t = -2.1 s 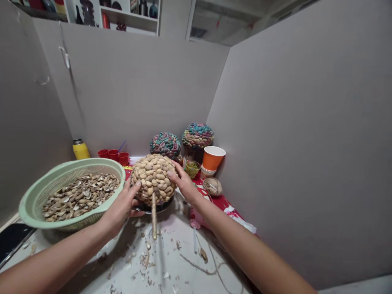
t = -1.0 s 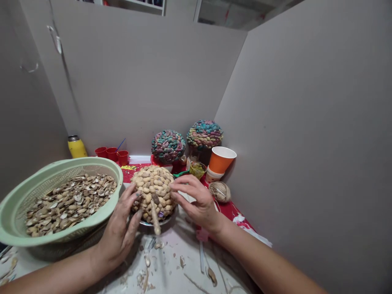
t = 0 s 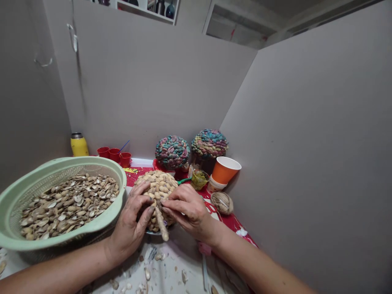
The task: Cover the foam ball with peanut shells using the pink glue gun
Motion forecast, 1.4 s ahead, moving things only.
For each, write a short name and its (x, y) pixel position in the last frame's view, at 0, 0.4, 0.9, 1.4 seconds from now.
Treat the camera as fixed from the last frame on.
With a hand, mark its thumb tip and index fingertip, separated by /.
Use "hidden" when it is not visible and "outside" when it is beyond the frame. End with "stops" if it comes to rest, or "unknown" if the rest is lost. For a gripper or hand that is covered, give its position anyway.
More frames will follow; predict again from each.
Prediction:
left hand: (148, 207)/(153, 203) (147, 207)/(152, 198) (149, 216)/(143, 185) (150, 197)/(140, 178)
right hand: (166, 208)/(161, 208) (180, 203)/(174, 194) (179, 201)/(179, 176) (175, 185)/(173, 176)

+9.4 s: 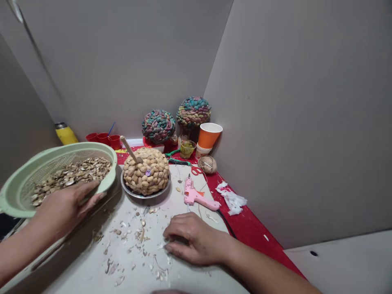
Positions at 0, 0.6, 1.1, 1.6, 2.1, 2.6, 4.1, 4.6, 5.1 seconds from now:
thin white wire: hidden hidden hidden hidden (215, 102) (219, 173) (185, 205) (206, 174) (202, 172)
left hand: (98, 194)/(100, 187) (137, 201)/(121, 167) (147, 190)/(126, 158) (147, 188)/(127, 157) (146, 188)/(125, 157) (138, 214)/(138, 195) (183, 230)/(185, 241) (167, 197)/(169, 199) (195, 228)/(185, 225)
right hand: (167, 248)/(166, 242) (184, 175)/(184, 180) (175, 168)/(178, 164) (185, 152)/(185, 155) (211, 131)/(210, 135) (222, 161)/(219, 165) (197, 166)/(189, 154) (230, 145)/(213, 165) (199, 169)/(192, 191)

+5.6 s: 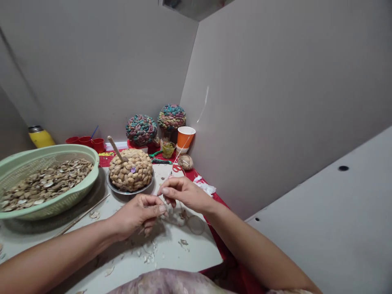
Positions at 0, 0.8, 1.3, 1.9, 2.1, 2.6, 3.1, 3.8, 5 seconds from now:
thin white wire: (178, 157) (192, 139) (186, 142) (179, 138) (183, 135) (183, 159) (178, 174) (177, 180) (178, 181)
left hand: (169, 208)/(162, 216) (113, 189)/(112, 178) (132, 186)/(109, 157) (131, 177)/(111, 159) (130, 177)/(111, 160) (131, 181)/(109, 163) stops
right hand: (162, 187)/(161, 194) (158, 169)/(161, 180) (155, 170)/(157, 179) (154, 161)/(154, 170) (153, 161)/(153, 170) (160, 166)/(155, 168) (149, 174)/(140, 170) (145, 174)/(137, 173) (142, 174)/(135, 174)

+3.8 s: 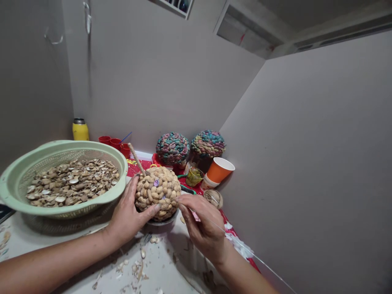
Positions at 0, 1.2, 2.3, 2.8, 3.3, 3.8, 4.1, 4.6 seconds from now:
thin white wire: (239, 243) (243, 246) (247, 259) (288, 260) hidden hidden hidden hidden
long twine-wrapped stick: (85, 234) (85, 234) (85, 234) (85, 234) (85, 234) (85, 234) (85, 234) (80, 240)
left hand: (155, 203)/(137, 176) (154, 203)/(137, 177) (154, 204)/(138, 177) (153, 204)/(137, 177) (141, 216)/(128, 186) (105, 254)/(111, 242) (55, 219)/(69, 197) (62, 252)/(64, 257)
right hand: (182, 208)/(177, 206) (180, 207)/(174, 207) (174, 204)/(171, 207) (191, 207)/(186, 211) (194, 223)/(204, 239) (185, 211)/(190, 222) (191, 213)/(197, 222) (194, 239)/(201, 250)

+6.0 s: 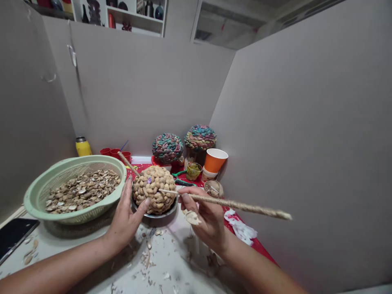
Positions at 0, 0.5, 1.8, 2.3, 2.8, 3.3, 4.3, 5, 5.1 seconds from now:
long twine-wrapped stick: (225, 203) (188, 216) (161, 212) (152, 213) (147, 212) (141, 214) (145, 220) stops
left hand: (146, 198)/(132, 176) (151, 196)/(135, 174) (141, 215)/(131, 190) (148, 222)/(155, 204) (149, 208)/(157, 200) (139, 183)/(150, 163) (145, 212)/(147, 169) (141, 219)/(142, 176) (140, 222)/(141, 179)
right hand: (185, 199)/(178, 194) (165, 202)/(160, 199) (162, 197)/(159, 193) (162, 198)/(157, 195) (164, 200)/(159, 191) (159, 198)/(156, 195) (171, 184)/(172, 172) (161, 186)/(172, 164) (160, 188)/(173, 165)

